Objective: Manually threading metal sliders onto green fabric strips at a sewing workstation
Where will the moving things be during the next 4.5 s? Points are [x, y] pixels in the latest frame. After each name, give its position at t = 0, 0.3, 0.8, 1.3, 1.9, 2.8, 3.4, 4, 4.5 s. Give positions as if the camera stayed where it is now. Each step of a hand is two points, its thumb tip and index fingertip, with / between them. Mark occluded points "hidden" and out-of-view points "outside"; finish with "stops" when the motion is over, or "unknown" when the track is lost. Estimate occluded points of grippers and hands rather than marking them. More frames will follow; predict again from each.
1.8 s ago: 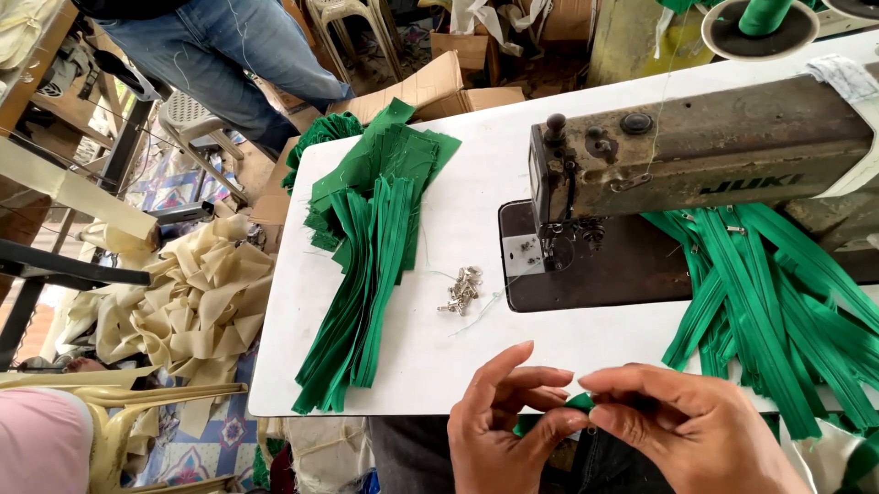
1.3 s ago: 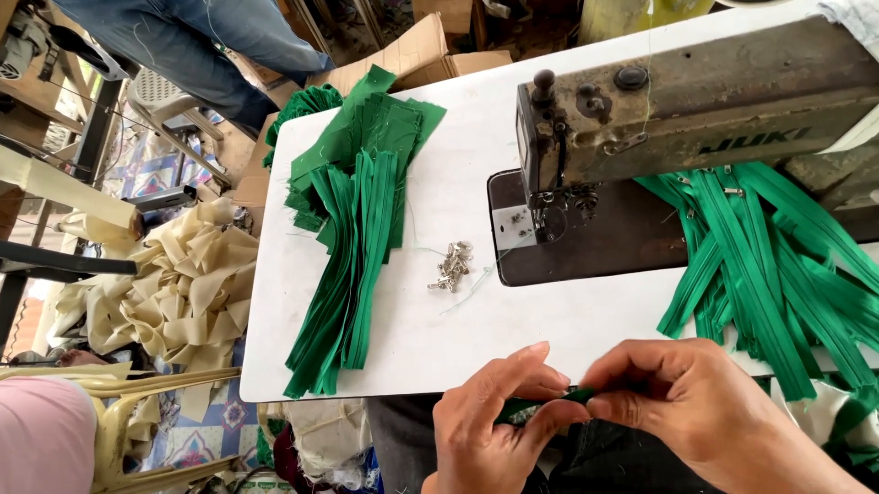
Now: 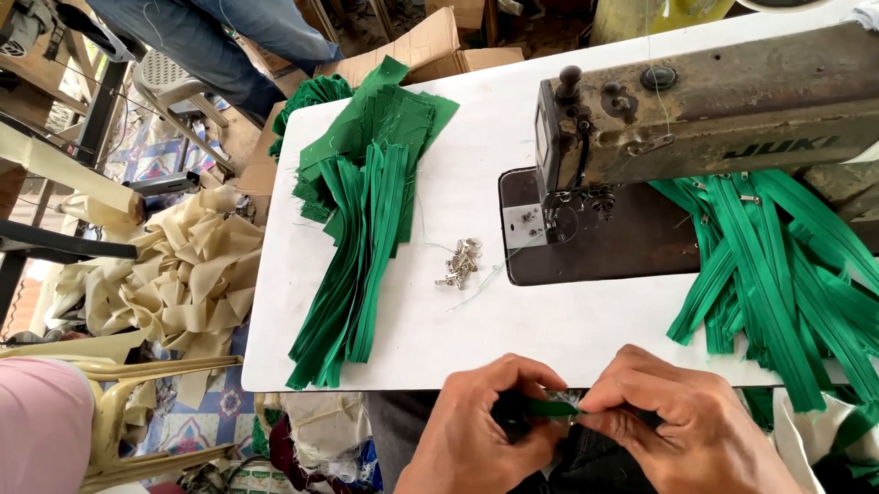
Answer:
green zipper strip: [549, 408] [549, 402] [557, 391] [568, 381] [564, 386] [579, 396] stops
metal zipper slider: [571, 419] [569, 409] [573, 394] [578, 380] [574, 383] [563, 387] [566, 391] stops
left hand: [568, 429]/[567, 388] [580, 428]/[576, 391] [578, 401]/[568, 388] [574, 383]/[566, 378] [571, 384]/[571, 377] stops
right hand: [586, 414]/[584, 418] [582, 398]/[583, 412] [582, 392]/[578, 394] [592, 395]/[589, 376] [592, 394]/[583, 383] [590, 403]/[581, 395] [594, 411]/[604, 368] [594, 403]/[596, 370] [593, 406]/[601, 360]

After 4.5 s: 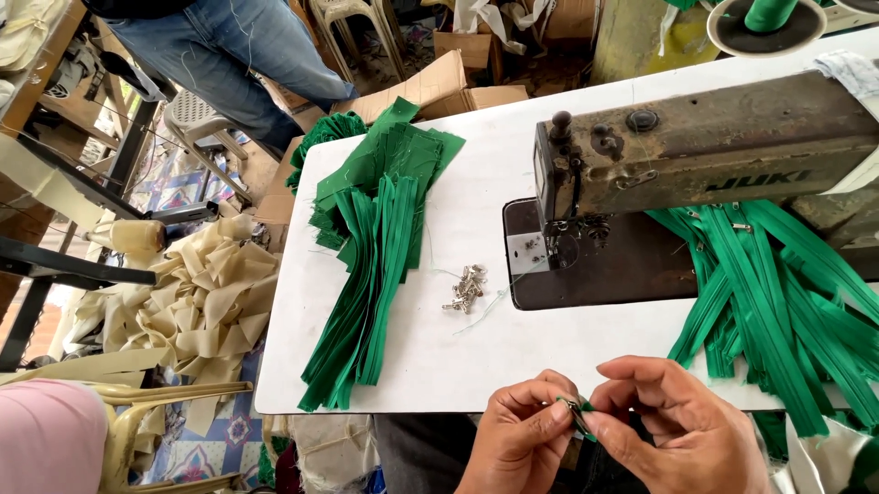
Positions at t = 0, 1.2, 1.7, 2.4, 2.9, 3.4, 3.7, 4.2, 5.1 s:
green zipper strip: [585, 413] [589, 417] [569, 399] [583, 414] [586, 410] [586, 411] [589, 405] [577, 405] [597, 403]
left hand: [569, 403]/[570, 403] [567, 402]/[573, 405] [567, 398]/[573, 404] [565, 406]/[565, 411] [570, 406]/[571, 408] [571, 408]/[573, 409] [573, 405]/[575, 406] [574, 405]/[576, 407] [587, 398]/[586, 404]
right hand: [594, 420]/[601, 376] [602, 428]/[590, 387] [596, 423]/[578, 398] [592, 422]/[601, 371] [596, 425]/[608, 372] [596, 423]/[601, 374] [598, 417]/[613, 372] [602, 415]/[583, 406] [604, 411]/[608, 370]

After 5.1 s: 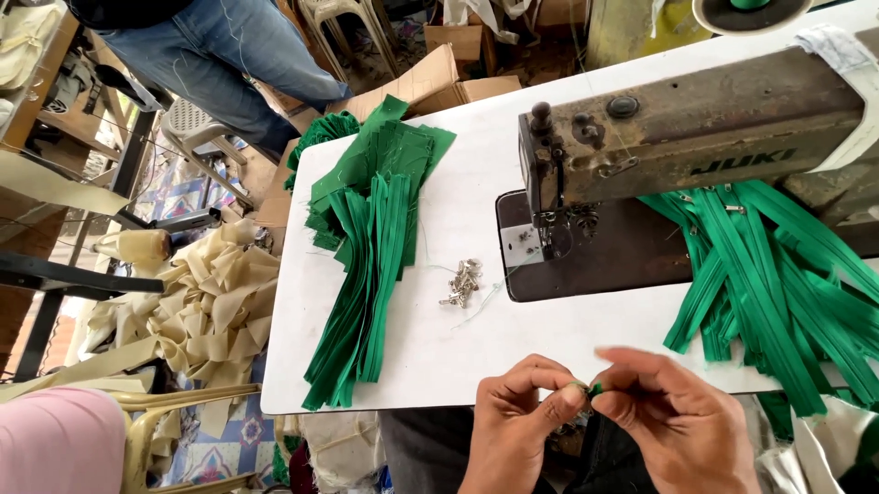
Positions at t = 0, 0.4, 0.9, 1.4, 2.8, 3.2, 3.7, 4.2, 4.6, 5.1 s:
green zipper strip: [593, 391] [583, 394] [578, 392] [584, 382] [561, 390] [567, 381] [574, 396] [579, 405] [578, 420] [579, 416]
metal zipper slider: [584, 391] hidden hidden hidden [590, 378] [584, 384] [573, 384] [567, 396] [566, 395] [574, 399]
left hand: [582, 387]/[582, 393] [576, 389]/[577, 392] [586, 396]/[579, 387] [591, 383]/[593, 368] [588, 390]/[576, 355] [585, 390]/[573, 364] [564, 386]/[565, 372] [562, 394]/[560, 387] [562, 395]/[563, 390] [570, 401]/[569, 396]
right hand: [602, 399]/[604, 358] [596, 393]/[595, 398] [597, 384]/[597, 402] [602, 376]/[600, 390] [603, 367]/[590, 377] [595, 392]/[592, 391] [597, 394]/[588, 390] [592, 404]/[595, 388] [591, 408]/[597, 384] [596, 412]/[598, 372]

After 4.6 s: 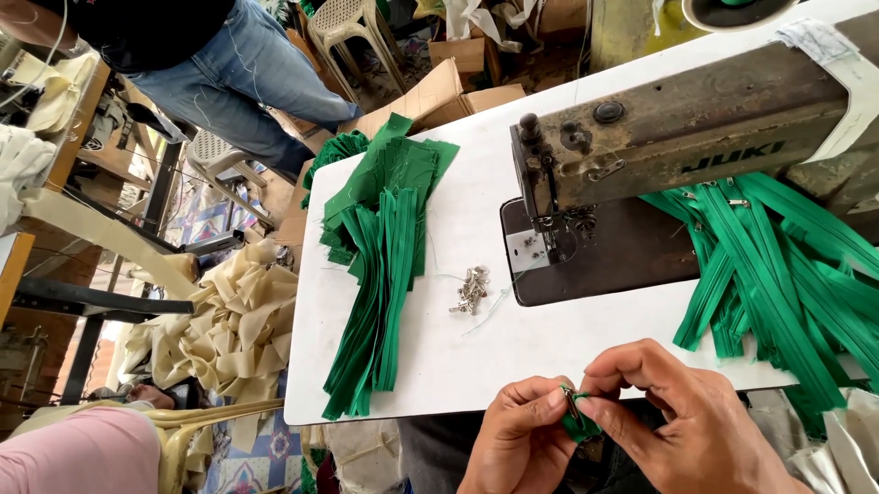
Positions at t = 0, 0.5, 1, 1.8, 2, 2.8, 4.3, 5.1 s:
green zipper strip: [580, 419] [580, 414] [584, 407] [576, 399] [562, 404] [576, 400] [600, 407] [580, 404]
metal zipper slider: [567, 394] [574, 398] [579, 400] hidden hidden [584, 399] hidden [578, 400]
left hand: [564, 395]/[565, 389] [571, 400]/[570, 394] [579, 401]/[575, 399] [581, 399]/[574, 395] [582, 402]/[565, 367] [579, 401]/[546, 377] [597, 415]/[591, 403] [569, 400]/[556, 356]
right hand: [590, 406]/[595, 381] [596, 410]/[597, 370] [601, 401]/[607, 379] [594, 394]/[593, 403] [600, 391]/[601, 396] [597, 406]/[574, 384] [609, 411]/[623, 403] [606, 411]/[583, 394]

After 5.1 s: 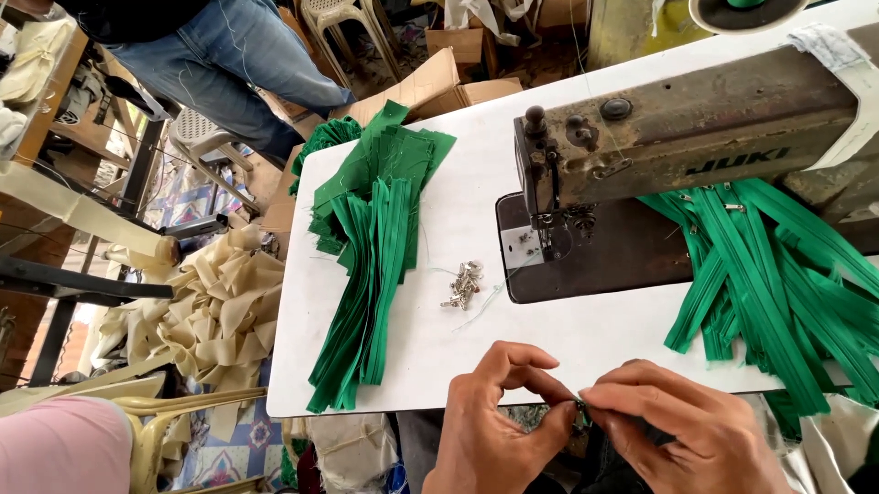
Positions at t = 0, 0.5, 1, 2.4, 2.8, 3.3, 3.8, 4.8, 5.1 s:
green zipper strip: [580, 406] [566, 405] [553, 398] [563, 372] [571, 382] [570, 380] [540, 383] [565, 373] [562, 377]
metal zipper slider: [578, 402] hidden hidden hidden hidden hidden hidden [578, 374] [571, 376]
left hand: [570, 402]/[557, 356] [560, 380]/[531, 365] [565, 372]/[519, 355] [572, 378]/[528, 338] [578, 387]/[547, 348] [585, 381]/[540, 352] [568, 382]/[531, 349] [577, 378]/[545, 345] [575, 379]/[549, 344]
right hand: [605, 413]/[582, 396] [586, 398]/[569, 386] [586, 385]/[584, 382] [588, 376]/[598, 370] [597, 391]/[622, 374] [596, 381]/[623, 377] [589, 374]/[578, 355] [590, 398]/[592, 385] [599, 381]/[596, 380]

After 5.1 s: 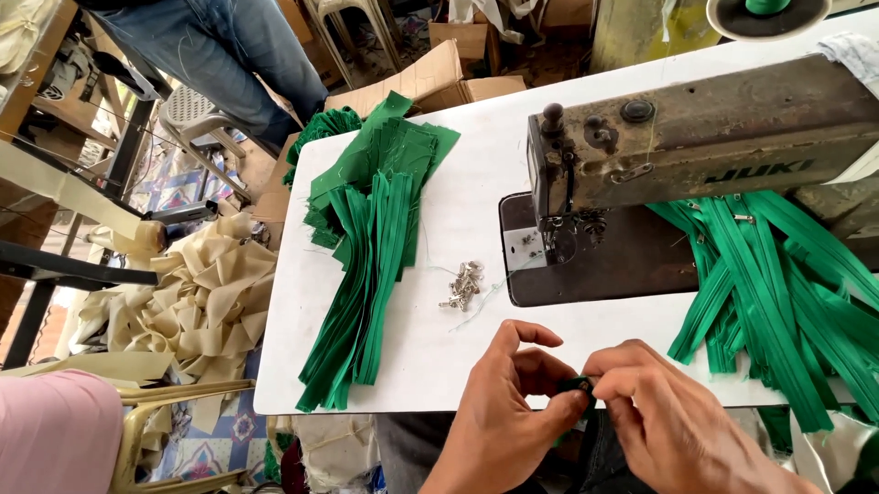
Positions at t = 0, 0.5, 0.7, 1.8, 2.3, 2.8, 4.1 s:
green zipper strip: [574, 386] [575, 383] [570, 383] [554, 386] [625, 342] hidden hidden
left hand: [589, 389]/[561, 351] [583, 391]/[549, 349] [584, 392]/[548, 353] [573, 382]/[538, 360] [562, 407]/[531, 392] unknown
right hand: [612, 392]/[610, 391] [603, 380]/[590, 355] [601, 388]/[594, 344] [603, 387]/[604, 380] [704, 282]/[724, 272] [638, 463]/[618, 379] unknown

